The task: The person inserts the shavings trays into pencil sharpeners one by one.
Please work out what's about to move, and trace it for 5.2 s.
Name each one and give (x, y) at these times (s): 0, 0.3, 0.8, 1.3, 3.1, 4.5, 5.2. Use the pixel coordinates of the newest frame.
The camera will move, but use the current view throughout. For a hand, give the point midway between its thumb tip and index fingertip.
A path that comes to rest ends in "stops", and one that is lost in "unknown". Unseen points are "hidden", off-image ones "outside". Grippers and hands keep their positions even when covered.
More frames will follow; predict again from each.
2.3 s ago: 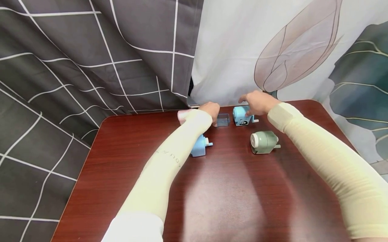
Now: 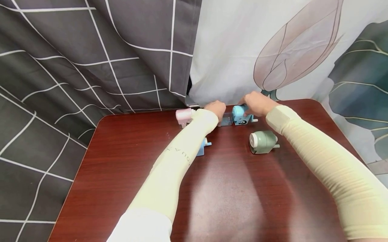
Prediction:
left hand: (223, 121) (224, 121) (226, 121) (229, 122) (234, 120) stops

